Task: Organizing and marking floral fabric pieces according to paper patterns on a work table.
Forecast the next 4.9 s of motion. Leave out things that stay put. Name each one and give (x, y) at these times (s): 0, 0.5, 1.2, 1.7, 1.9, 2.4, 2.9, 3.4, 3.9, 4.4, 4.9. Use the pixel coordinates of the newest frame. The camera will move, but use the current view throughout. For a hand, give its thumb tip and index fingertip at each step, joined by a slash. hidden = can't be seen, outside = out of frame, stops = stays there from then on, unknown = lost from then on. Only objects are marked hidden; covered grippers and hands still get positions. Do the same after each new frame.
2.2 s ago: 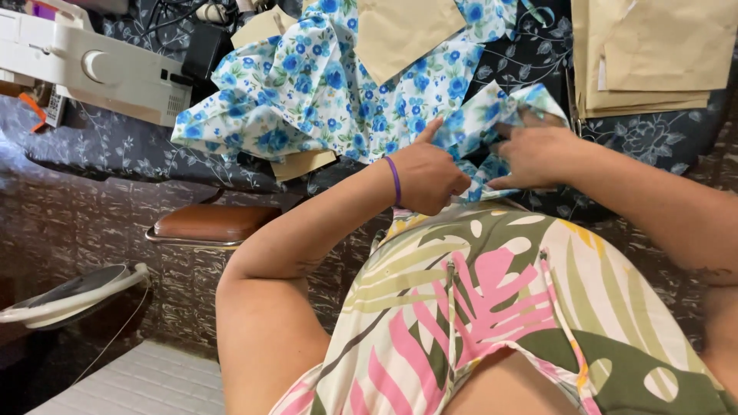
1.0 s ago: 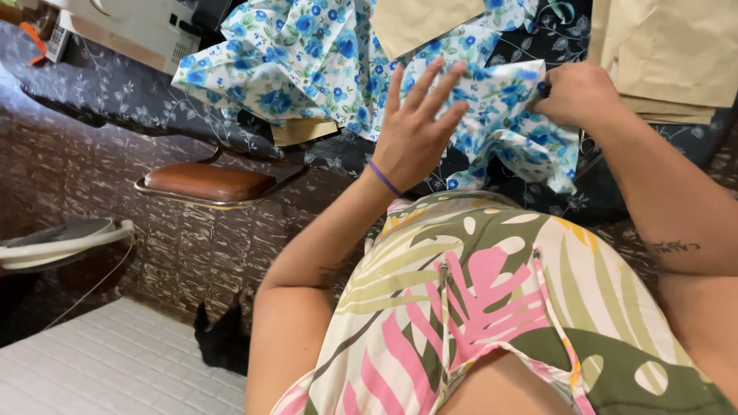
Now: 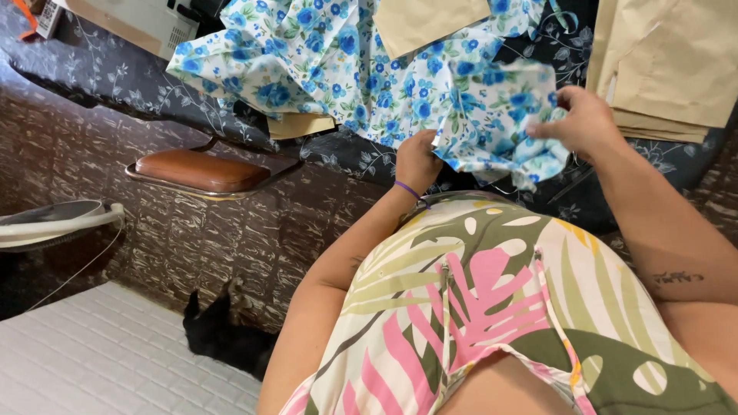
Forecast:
small blue floral fabric piece: (498, 121) (516, 122) (508, 129) (494, 134) (494, 134) (484, 134) (483, 105) (449, 97) (421, 152) (439, 134) (460, 106)
left hand: (429, 160)/(444, 149) (439, 158)/(460, 145) (450, 154)/(457, 142) (419, 157)/(438, 110) (422, 128)/(440, 124) (473, 153)/(480, 151) (447, 154)/(447, 154) (429, 156)/(423, 158) (357, 136)/(358, 128) (385, 99)/(375, 111) (394, 122)/(379, 116)
right hand: (527, 134)/(547, 105) (550, 79)/(552, 96) (521, 124)/(527, 119) (538, 109)/(536, 114) (530, 110)/(527, 116) (491, 121)/(504, 106) (529, 99)/(550, 101) (477, 111)/(481, 129) (478, 163)/(476, 157) (500, 111)/(516, 96) (522, 132)/(544, 116)

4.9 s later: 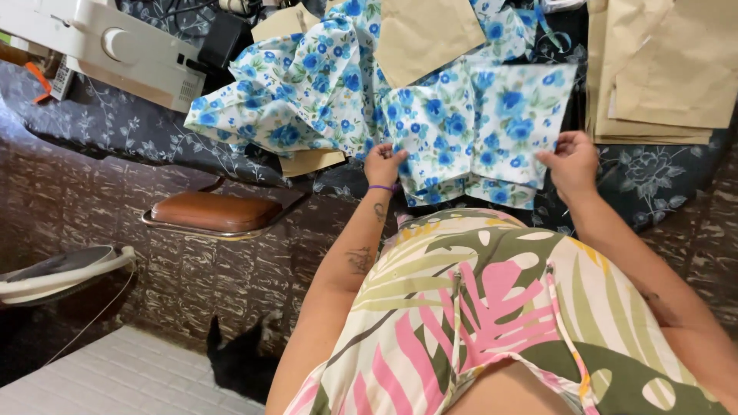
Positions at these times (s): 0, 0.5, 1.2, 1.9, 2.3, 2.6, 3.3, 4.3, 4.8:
small blue floral fabric piece: (473, 133) (479, 139) (482, 122) (478, 124) (476, 123) (476, 112) (480, 119) (480, 164) (481, 142)
left hand: (408, 152)/(393, 148) (445, 114)/(430, 88) (470, 87)/(468, 83) (460, 106)/(465, 86) (464, 87)/(453, 81) (460, 76)/(464, 61) (470, 101)/(471, 97) (474, 138)/(467, 124) (463, 120)/(461, 109)
right hand: (537, 152)/(557, 135) (523, 121)/(532, 101) (489, 84)/(490, 75) (488, 98)/(486, 93) (482, 80)/(484, 67) (475, 75)/(475, 62) (493, 99)/(497, 85) (482, 125)/(481, 112) (526, 163)/(560, 140)

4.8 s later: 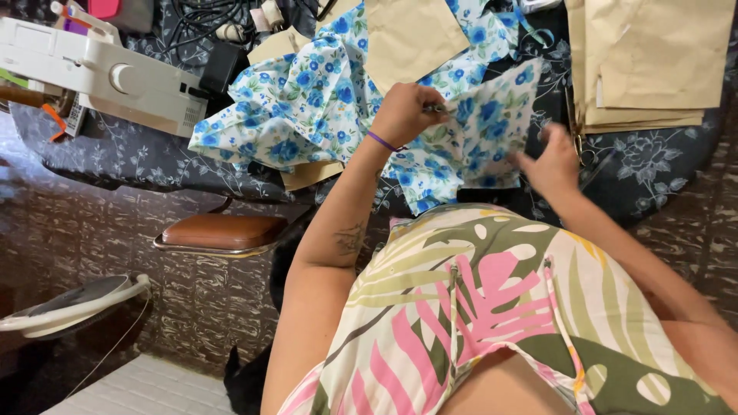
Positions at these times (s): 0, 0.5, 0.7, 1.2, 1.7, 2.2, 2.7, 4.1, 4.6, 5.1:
small blue floral fabric piece: (467, 138) (453, 133) (483, 113) (489, 141) (477, 145) (482, 145) stops
left hand: (447, 119)/(445, 109) (420, 118)/(418, 113) (416, 121)/(414, 116) (424, 162)/(403, 172) (427, 166)/(413, 172) (438, 168)/(419, 171) (442, 169)/(422, 175) (440, 170)/(434, 168) (437, 172)/(430, 169) (442, 163)/(434, 159)
right hand: (515, 156)/(545, 131) (509, 165)/(512, 157) (559, 113)/(571, 110) (556, 66)/(570, 56) (511, 146)/(520, 143) (516, 171)/(517, 162) (506, 146)/(510, 141) (502, 132)/(505, 134) (509, 144)/(510, 134) (515, 139)/(517, 127)

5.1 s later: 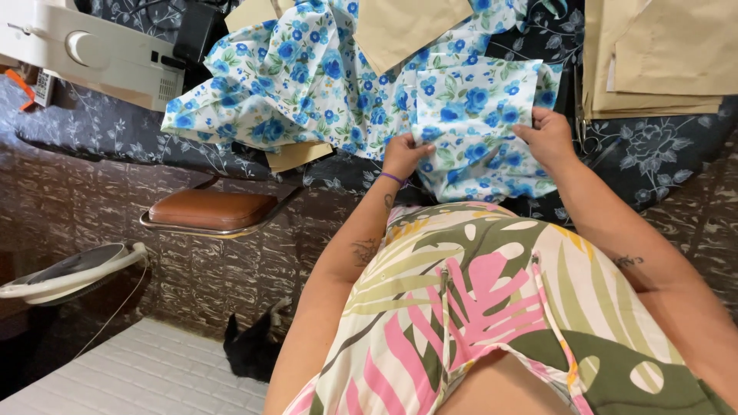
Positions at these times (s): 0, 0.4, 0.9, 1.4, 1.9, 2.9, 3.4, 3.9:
small blue floral fabric piece: (481, 129) (466, 119) (467, 122) (470, 116) (470, 110) (468, 107) (472, 109) (481, 91)
left hand: (434, 149)/(426, 144) (411, 123)/(390, 92) (411, 144)/(394, 128) (419, 94)/(400, 87) (421, 93)/(412, 101) (409, 101)/(403, 105) (431, 83)/(410, 78) (417, 54)/(411, 50)
right hand: (512, 127)/(516, 114) (521, 119)/(523, 108) (524, 129)/(520, 132) (508, 90)/(517, 97) (500, 80)/(504, 67) (535, 82)/(554, 78) (522, 98)/(534, 86) (542, 64)/(568, 50)

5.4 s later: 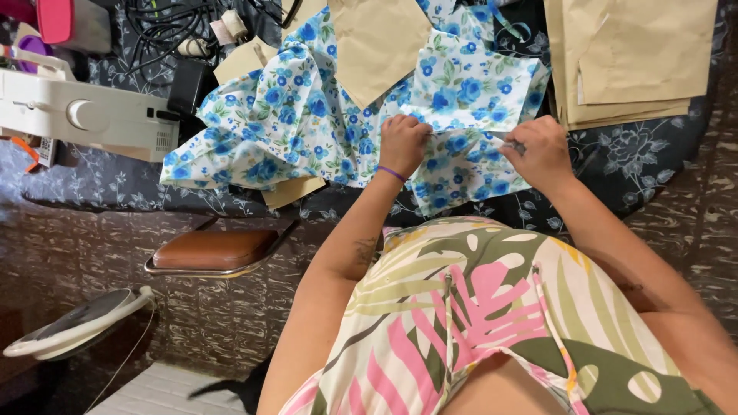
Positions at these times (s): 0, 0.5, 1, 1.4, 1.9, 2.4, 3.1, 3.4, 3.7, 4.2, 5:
ballpoint pen: hidden hidden (569, 185) (583, 170) (582, 181) (557, 207) (545, 209) (546, 209) (546, 207) (544, 208) (565, 207)
left hand: (429, 135)/(430, 133) (414, 138)/(422, 135) (473, 175)/(502, 132) (481, 174)/(501, 126) (483, 183)/(520, 161) (484, 191)/(521, 172) (484, 187)/(520, 191) (484, 188)/(520, 190) (484, 186)/(521, 189) (484, 187)/(521, 189) (504, 174)/(519, 170)
right hand: (501, 147)/(506, 140) (504, 147)/(505, 124) (573, 152)/(586, 146) (571, 172)/(584, 178) (564, 166)/(573, 166) (534, 188)/(538, 186) (526, 191)/(528, 186) (527, 191)/(529, 185) (527, 190)/(530, 186) (526, 190)/(527, 187) (540, 183)/(546, 184)

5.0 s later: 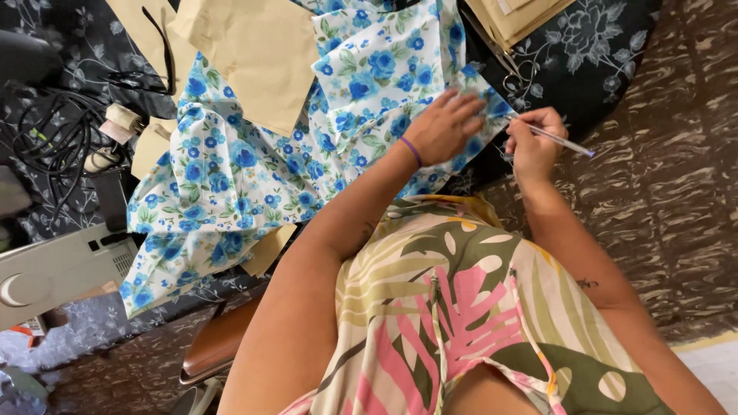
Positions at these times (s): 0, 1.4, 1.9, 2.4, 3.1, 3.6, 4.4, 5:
small blue floral fabric piece: (401, 92) (401, 92) (401, 92) (394, 97) (401, 122) (392, 121) stops
ballpoint pen: (552, 136) (471, 40) (497, 70) (444, 154) (515, 152) (476, 148) (480, 162) (485, 161)
left hand: (470, 132)/(483, 120) (445, 106)/(451, 60) (452, 110)/(454, 60) (413, 105)/(398, 97) (328, 145)/(324, 137) (363, 159)/(331, 145) (415, 214)/(429, 186) (416, 211)/(431, 186)
right hand: (513, 121)/(519, 119) (445, 36)/(443, 35) (481, 40)/(471, 39) (441, 144)/(438, 128) (487, 131)/(508, 124) (462, 152)/(475, 141) (450, 176)/(445, 170) (450, 174)/(448, 170)

